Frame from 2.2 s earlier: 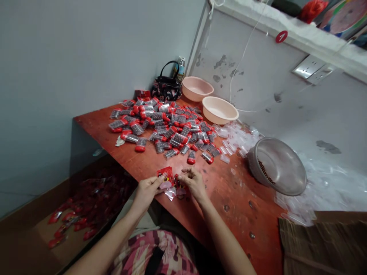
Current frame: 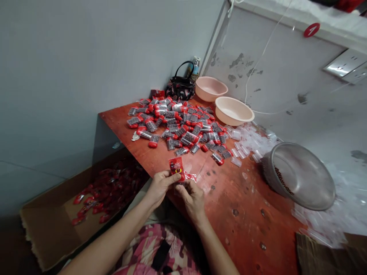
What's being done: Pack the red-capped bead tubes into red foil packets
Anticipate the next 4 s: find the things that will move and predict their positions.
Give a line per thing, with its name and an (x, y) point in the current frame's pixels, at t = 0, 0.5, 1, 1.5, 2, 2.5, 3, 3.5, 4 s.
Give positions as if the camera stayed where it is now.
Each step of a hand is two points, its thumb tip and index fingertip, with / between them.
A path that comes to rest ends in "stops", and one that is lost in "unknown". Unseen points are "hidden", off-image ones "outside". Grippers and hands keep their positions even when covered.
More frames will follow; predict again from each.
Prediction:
red foil packet: (177, 169) (178, 170) (175, 174) (116, 171) hidden hidden hidden hidden hidden
red foil packet: hidden hidden hidden hidden (191, 180) (187, 174) (177, 173) (169, 168) (163, 168)
red-capped bead tube: (217, 158) (217, 158) (217, 158) (217, 158) (217, 158) (217, 158) (216, 156) (208, 163) (185, 172)
left hand: (180, 176)/(181, 176) (182, 178)/(183, 180) (179, 180)/(180, 182) (157, 176)/(159, 169) (186, 182)/(190, 178) (187, 176)/(188, 177) (179, 174)/(178, 176) (169, 168)/(169, 166) (161, 166)/(161, 164)
right hand: (179, 186)/(179, 187) (180, 183)/(182, 183) (179, 186)/(183, 184) (202, 179)/(202, 180) (197, 182)/(196, 179) (192, 175)/(193, 171) (217, 161)/(211, 155) (208, 165)/(215, 159) (188, 178)/(189, 179)

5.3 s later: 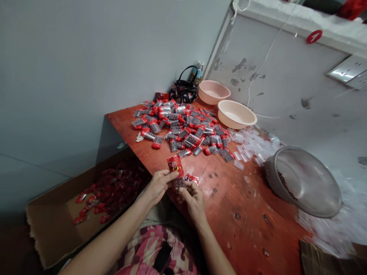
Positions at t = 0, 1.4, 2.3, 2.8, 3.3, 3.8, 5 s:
red foil packet: (175, 168) (176, 178) hidden hidden hidden hidden hidden
red foil packet: hidden hidden (195, 183) (193, 181) (183, 177) (175, 169) (183, 170)
red-capped bead tube: (227, 155) (227, 155) (227, 155) (227, 155) (231, 155) (201, 179) (186, 189)
left hand: (179, 174)/(180, 176) (179, 186)/(181, 190) (192, 187)/(197, 182) (192, 182)/(192, 178) (184, 176)/(184, 178) (174, 166)/(174, 167) (187, 177)/(188, 178)
right hand: (181, 188)/(182, 186) (177, 190)/(185, 186) (205, 185)/(204, 188) (198, 178)/(200, 172) (227, 153)/(231, 158) (203, 184)/(202, 182) (186, 189)/(187, 189)

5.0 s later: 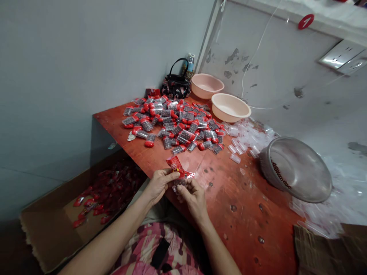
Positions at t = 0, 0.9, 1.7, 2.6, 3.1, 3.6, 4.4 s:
red foil packet: (176, 167) (169, 170) (175, 174) (171, 176) (166, 172) (165, 180) hidden
red-capped bead tube: (181, 186) (175, 189) (177, 193) (174, 193) (171, 187) (168, 186) hidden
left hand: (180, 174)/(181, 174) (176, 176)/(176, 182) (179, 184)/(178, 190) (177, 185)/(184, 185) (170, 178)/(173, 182) (170, 188)/(172, 189) (188, 181)/(190, 175)
right hand: (180, 186)/(181, 185) (175, 188)/(176, 189) (179, 190)/(179, 193) (174, 193)/(174, 194) (173, 193)/(172, 188) (166, 193)/(174, 188) (202, 183)/(200, 186)

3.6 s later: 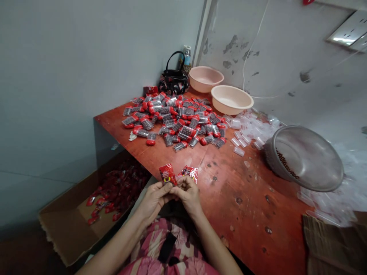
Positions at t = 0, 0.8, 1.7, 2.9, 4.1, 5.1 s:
red foil packet: hidden (193, 174) (185, 172) (178, 161) (180, 166) (134, 159)
red-capped bead tube: hidden hidden (209, 138) (186, 177) (183, 181) (137, 162)
left hand: (173, 184)/(175, 185) (191, 176)/(193, 170) (185, 170)/(187, 173) (181, 165)/(181, 165) (185, 173)/(188, 181) (157, 173)/(157, 167)
right hand: (169, 189)/(177, 184) (205, 178)/(203, 180) (211, 141)/(206, 137) (190, 180)/(186, 177) (190, 179)/(187, 181) (206, 172)/(205, 175)

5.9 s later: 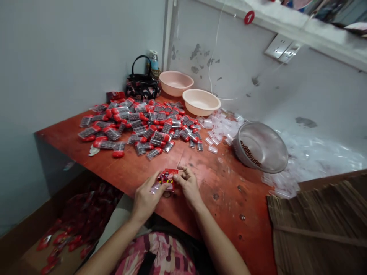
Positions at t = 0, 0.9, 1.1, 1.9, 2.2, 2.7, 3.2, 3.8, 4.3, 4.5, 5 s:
red foil packet: (169, 179) (145, 196) (135, 191) (131, 190) (134, 189) (134, 187) (140, 186) (143, 183) (148, 184) (154, 185) (140, 191)
red-capped bead tube: (200, 145) (205, 149) (187, 166) (151, 198) (154, 200) (148, 199) (149, 199) (151, 198) (155, 199) (157, 199) (145, 198)
left hand: (167, 184)/(166, 171) (148, 192)/(155, 194) (133, 187)/(142, 189) (132, 191)/(134, 191) (136, 194)/(141, 194) (134, 193)/(139, 196) (143, 192)/(146, 195) (144, 191)/(148, 196) (153, 191)/(154, 194) (156, 193)/(159, 203) (141, 196)/(144, 201)
right hand: (175, 175)/(178, 169) (201, 152)/(203, 154) (184, 174)/(185, 173) (153, 211)/(153, 205) (153, 210)/(153, 205) (146, 206)/(150, 206) (149, 203)/(151, 203) (152, 203)/(154, 204) (155, 206)/(156, 203) (160, 200)/(160, 203) (157, 198)/(159, 199)

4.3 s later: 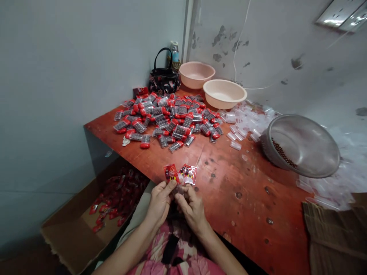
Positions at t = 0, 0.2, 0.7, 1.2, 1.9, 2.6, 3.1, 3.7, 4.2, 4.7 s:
red foil packet: (171, 175) (176, 177) (165, 180) hidden hidden hidden hidden hidden hidden hidden
red-capped bead tube: (178, 189) (180, 190) (169, 187) hidden hidden hidden hidden hidden hidden hidden
red foil packet: hidden hidden hidden (189, 174) (192, 171) (180, 171) (178, 164) (179, 166) (181, 166) (184, 166)
red-capped bead tube: hidden hidden hidden hidden hidden (216, 136) (208, 170) (188, 179) stops
left hand: (177, 182)/(177, 185) (179, 184)/(182, 193) (166, 185)/(169, 190) (190, 183)/(193, 171) (190, 177)/(188, 164) (182, 171)/(183, 177) (178, 164)/(178, 166) (181, 167)/(183, 170) (187, 173)/(189, 176) (190, 175)/(190, 178)
right hand: (178, 195)/(178, 193) (182, 191)/(183, 194) (181, 188)/(182, 189) (206, 182)/(206, 180) (196, 170)/(199, 162) (218, 137)/(210, 133) (210, 172)/(205, 173) (190, 186)/(187, 186) (190, 185)/(187, 187) (189, 183)/(188, 185)

